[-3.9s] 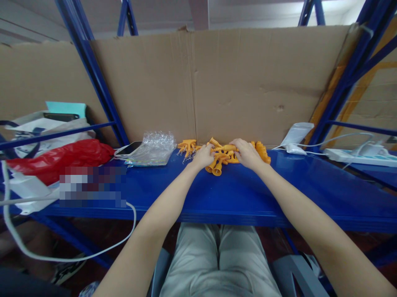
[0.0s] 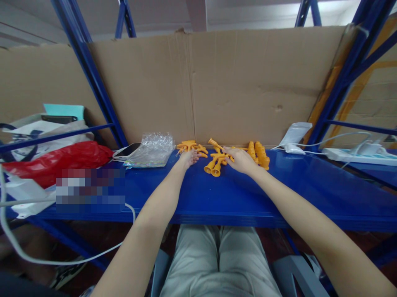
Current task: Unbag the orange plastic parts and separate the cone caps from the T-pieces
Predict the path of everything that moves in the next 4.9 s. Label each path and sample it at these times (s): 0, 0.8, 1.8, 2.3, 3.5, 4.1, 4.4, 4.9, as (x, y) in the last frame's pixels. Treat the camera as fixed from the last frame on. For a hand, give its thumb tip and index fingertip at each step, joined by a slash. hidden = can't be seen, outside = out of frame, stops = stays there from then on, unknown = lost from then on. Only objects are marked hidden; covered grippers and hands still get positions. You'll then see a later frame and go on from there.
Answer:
orange cone cap: (209, 167) (209, 167) (209, 167) (210, 166) (229, 150) (225, 147) (226, 147) (229, 148)
orange T-piece: (216, 156) (216, 156) (216, 156) (213, 154) (216, 145) (214, 146) stops
left hand: (196, 146)/(200, 149) (199, 151)/(199, 146) (203, 152)/(203, 148) (218, 158)/(213, 163) (211, 148)/(215, 134) (210, 149)/(213, 142) (210, 149)/(212, 142) (210, 152)/(214, 145)
right hand: (226, 157)/(220, 151) (226, 158)/(219, 152) (225, 159)/(218, 153) (224, 160)/(217, 155) (227, 153)/(222, 145) (229, 146)/(228, 145) (229, 148)/(229, 145) (231, 153)/(227, 144)

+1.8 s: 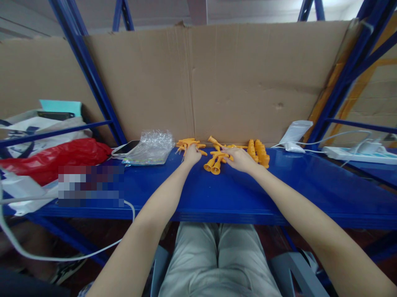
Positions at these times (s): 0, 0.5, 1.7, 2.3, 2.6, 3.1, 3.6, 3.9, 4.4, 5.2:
orange cone cap: (208, 165) (210, 164) (229, 148) (225, 145) (226, 145) (229, 146) (230, 148) (230, 147) (231, 147) (236, 148)
orange T-piece: (215, 153) (213, 152) (215, 143) (214, 144) (214, 144) (214, 147) (214, 148) stops
left hand: (203, 150)/(203, 146) (218, 156)/(213, 161) (211, 146)/(215, 132) (210, 147)/(213, 140) (209, 146)/(212, 140) (210, 150)/(214, 143) (209, 151)/(212, 144) (211, 152)/(215, 146) (211, 150)/(214, 143) (212, 153)/(214, 146)
right hand: (225, 157)/(218, 151) (224, 158)/(217, 153) (226, 151)/(222, 143) (229, 144)/(228, 143) (229, 146)/(229, 143) (231, 151)/(227, 142) (230, 151)/(226, 143) (235, 149)/(227, 145) (229, 151)/(225, 143) (237, 148)/(231, 148)

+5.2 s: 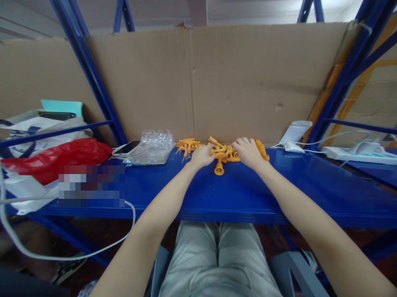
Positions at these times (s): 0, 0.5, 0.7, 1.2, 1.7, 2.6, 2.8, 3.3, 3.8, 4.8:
orange cone cap: (236, 148) (245, 148) (246, 159) (247, 161) (251, 152) stops
orange T-piece: (215, 151) (210, 149) (211, 149) (211, 150) (211, 151) (217, 151) (226, 147) (228, 141) (195, 140) (195, 143)
left hand: (212, 153)/(214, 147) (207, 151)/(208, 145) (207, 151)/(208, 145) (208, 152)/(210, 146) (207, 152)/(213, 145) (216, 150)/(222, 150) (222, 154)/(221, 158) (228, 155)/(226, 158) (199, 149)/(200, 150) (205, 155)/(207, 153)
right hand: (237, 148)/(231, 149) (241, 150)/(241, 145) (242, 157)/(243, 153) (245, 159)/(244, 156) (236, 153)/(235, 151) (220, 157)/(217, 154) (226, 154)/(222, 150) (228, 154)/(221, 145) (226, 156)/(219, 146) (225, 158)/(218, 149)

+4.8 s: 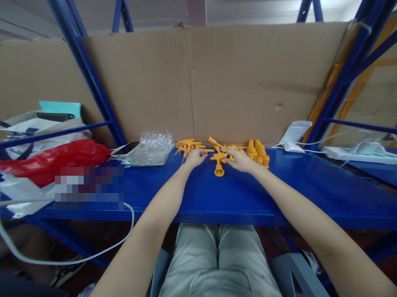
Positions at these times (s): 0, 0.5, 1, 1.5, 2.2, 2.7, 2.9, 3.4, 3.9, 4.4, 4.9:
orange cone cap: (219, 169) (219, 169) (220, 174) (230, 159) (225, 145) (226, 146) (231, 147) (232, 149) (234, 148) (234, 149) (230, 149)
orange T-piece: (218, 157) (216, 158) (216, 161) (219, 156) (212, 143) (215, 144) (219, 147) (221, 149) (222, 148) (221, 151) (218, 151)
left hand: (205, 155)/(207, 154) (207, 157)/(212, 152) (212, 164)/(221, 158) (214, 159)/(220, 154) (208, 145)/(212, 138) (210, 148)/(214, 142) (214, 151)/(218, 146) (217, 152)/(217, 148) (217, 151)/(217, 147) (219, 155)/(220, 153) (215, 154)/(216, 152)
right hand: (225, 158)/(217, 149) (224, 159)/(217, 152) (213, 170)/(224, 175) (227, 163)/(230, 162) (228, 144)/(227, 142) (229, 143)/(230, 145) (235, 139)/(238, 148) (239, 141)/(241, 148) (240, 140)/(240, 148) (240, 139)/(243, 148) (233, 140)/(238, 148)

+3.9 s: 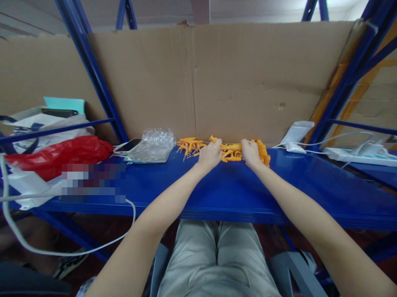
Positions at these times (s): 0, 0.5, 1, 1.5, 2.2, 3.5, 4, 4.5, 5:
orange cone cap: (235, 147) (235, 147) (232, 148) (233, 146) (233, 146) (233, 143) (241, 140) (248, 137) (246, 142)
orange T-piece: (223, 147) (222, 149) (219, 149) (220, 146) (220, 148) (213, 144) (210, 144) stops
left hand: (218, 150)/(219, 145) (220, 154)/(221, 152) (216, 153)/(218, 151) (217, 148)/(218, 143) (217, 151)/(219, 149) (207, 146)/(209, 142) (206, 146)/(207, 143) stops
right hand: (241, 139)/(241, 147) (242, 138)/(245, 147) (235, 139)/(239, 147) (238, 133)/(242, 146) (239, 136)/(240, 145) (235, 147)/(231, 140) (242, 145)/(239, 134) (246, 140)/(243, 127) (244, 144)/(243, 135)

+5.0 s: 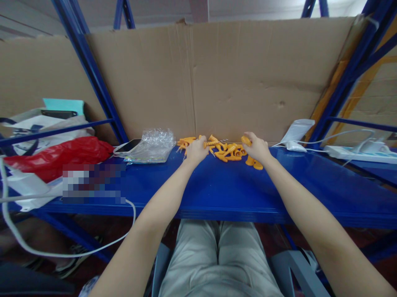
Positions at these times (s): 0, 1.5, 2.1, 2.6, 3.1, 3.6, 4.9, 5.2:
orange cone cap: (246, 141) (248, 155) (249, 155) (248, 158) (252, 150) stops
orange T-piece: (209, 144) (211, 145) (211, 145) (213, 148) (220, 153) (229, 141) (194, 140) (195, 142)
left hand: (205, 146)/(205, 143) (207, 147)/(207, 144) (207, 147)/(207, 144) (209, 149)/(212, 146) (217, 155)/(223, 151) (234, 161)/(231, 161) (201, 148)/(201, 149) (198, 148)/(199, 147)
right hand: (244, 144)/(243, 134) (242, 159)/(243, 154) (243, 160)/(244, 154) (240, 153)/(241, 151) (220, 159)/(225, 164) (224, 146)/(234, 154) (226, 153)/(226, 156) (224, 153)/(226, 158)

